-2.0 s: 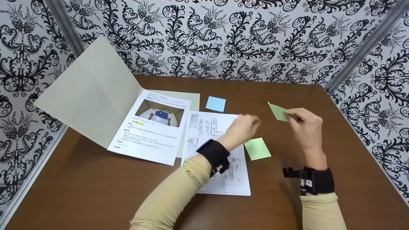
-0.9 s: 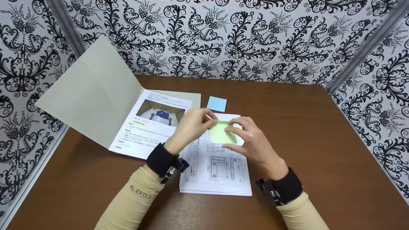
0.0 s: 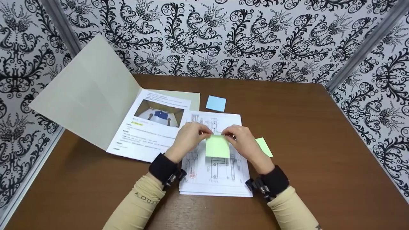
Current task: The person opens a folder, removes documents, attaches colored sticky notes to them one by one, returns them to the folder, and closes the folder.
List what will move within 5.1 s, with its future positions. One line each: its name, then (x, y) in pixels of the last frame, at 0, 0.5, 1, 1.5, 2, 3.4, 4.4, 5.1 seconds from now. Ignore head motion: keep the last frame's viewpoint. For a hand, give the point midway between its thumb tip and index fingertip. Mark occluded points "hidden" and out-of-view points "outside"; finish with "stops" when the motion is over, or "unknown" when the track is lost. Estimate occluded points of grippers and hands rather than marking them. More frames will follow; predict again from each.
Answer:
left hand: (213, 135) (210, 141) (209, 142) (209, 142) (207, 142) (206, 153) (205, 153) (198, 148)
right hand: (224, 137) (224, 142) (223, 144) (224, 147) (224, 150) (219, 152) (226, 153) (230, 154)

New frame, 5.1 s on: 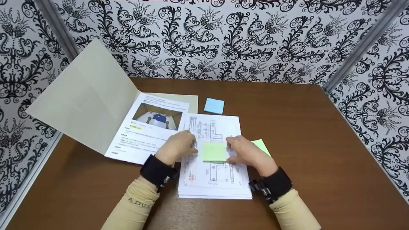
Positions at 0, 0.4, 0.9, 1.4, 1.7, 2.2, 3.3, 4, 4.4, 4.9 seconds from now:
printed sheet with photo and blue note: (149, 130) (149, 130) (149, 130) (150, 131) (150, 131) (154, 128) (198, 125) (208, 137) (208, 141) (212, 152)
left hand: (196, 151) (168, 131) (135, 124) (132, 126) (131, 126) (132, 112) (201, 125) (225, 147) (231, 154) (211, 140)
right hand: (229, 156) (230, 157) (230, 158) (229, 157) (230, 158) (230, 158) (229, 158) (231, 145) (231, 132) (238, 133)

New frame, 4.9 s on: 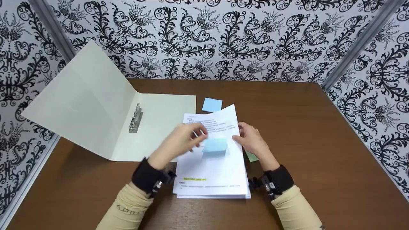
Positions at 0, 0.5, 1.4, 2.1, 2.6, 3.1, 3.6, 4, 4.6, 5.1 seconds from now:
stack of documents: (217, 196) (217, 196) (217, 196) (217, 196) (211, 155) (212, 153) stops
left hand: (208, 140) (193, 150) (194, 150) (192, 139) (186, 131) (185, 129) (186, 130) (193, 132) (190, 129) (192, 133)
right hand: (236, 132) (237, 139) (232, 149) (232, 146) (231, 145) (231, 146) (229, 150) stops

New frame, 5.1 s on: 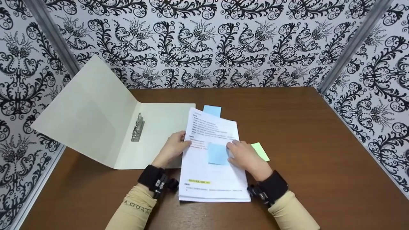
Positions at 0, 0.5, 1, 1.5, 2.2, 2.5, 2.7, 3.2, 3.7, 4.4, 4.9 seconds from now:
printed sheet with photo and blue note: (213, 156) (211, 148) (210, 138) (206, 137) (204, 136) (203, 136) (202, 137) (203, 137) (204, 137) (207, 140) (201, 142)
stack of documents: (213, 157) (211, 148) (210, 140) (205, 138) (204, 137) (203, 138) (202, 138) (203, 138) (204, 138) (207, 141) (201, 143)
cream folder with metal clip: (121, 125) (121, 125) (121, 125) (121, 125) (121, 125) (121, 125) (121, 125) (117, 125) (123, 122) (135, 125) (133, 129)
left hand: (193, 139) (189, 133) (186, 127) (182, 125) (156, 117) (115, 103) (71, 102) (19, 127) (67, 115) (91, 117) (71, 120)
right hand: (230, 155) (240, 132) (237, 133) (233, 138) (230, 138) (229, 138) (229, 138) (229, 138) (230, 138) (232, 139) (226, 142)

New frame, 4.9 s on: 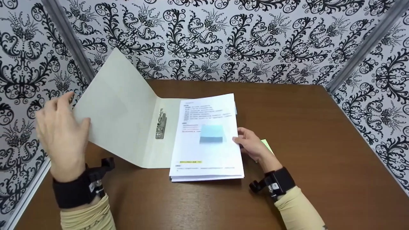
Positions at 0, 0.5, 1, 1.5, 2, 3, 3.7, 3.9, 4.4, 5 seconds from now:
printed sheet with photo and blue note: (206, 136) (195, 133) (193, 133) (198, 125) (197, 128) (191, 132) stops
stack of documents: (206, 137) (195, 134) (193, 134) (198, 127) (197, 130) (191, 133) stops
cream folder with metal clip: (141, 119) (135, 113) stops
left hand: (77, 107) (113, 106) (134, 116) (164, 129) (168, 134) (160, 137) stops
right hand: (233, 137) (221, 134) (219, 134) (222, 131) (222, 131) (216, 131) (216, 130) (216, 128) (216, 125) (217, 129)

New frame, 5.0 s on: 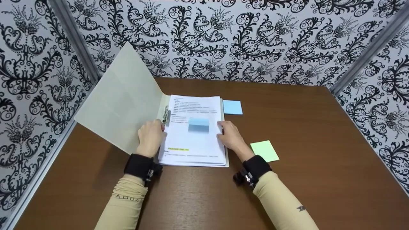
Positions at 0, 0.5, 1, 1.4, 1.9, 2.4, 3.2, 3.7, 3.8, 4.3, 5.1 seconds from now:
cream folder with metal clip: (139, 111) (139, 111) (139, 111) (139, 111) (133, 112) (130, 115) (129, 113) (134, 108) stops
left hand: (164, 133) (164, 133) (162, 129) (167, 122) (169, 118) (169, 118) (163, 116) (168, 106) (168, 106) (159, 117) (160, 132)
right hand: (220, 129) (218, 133) stops

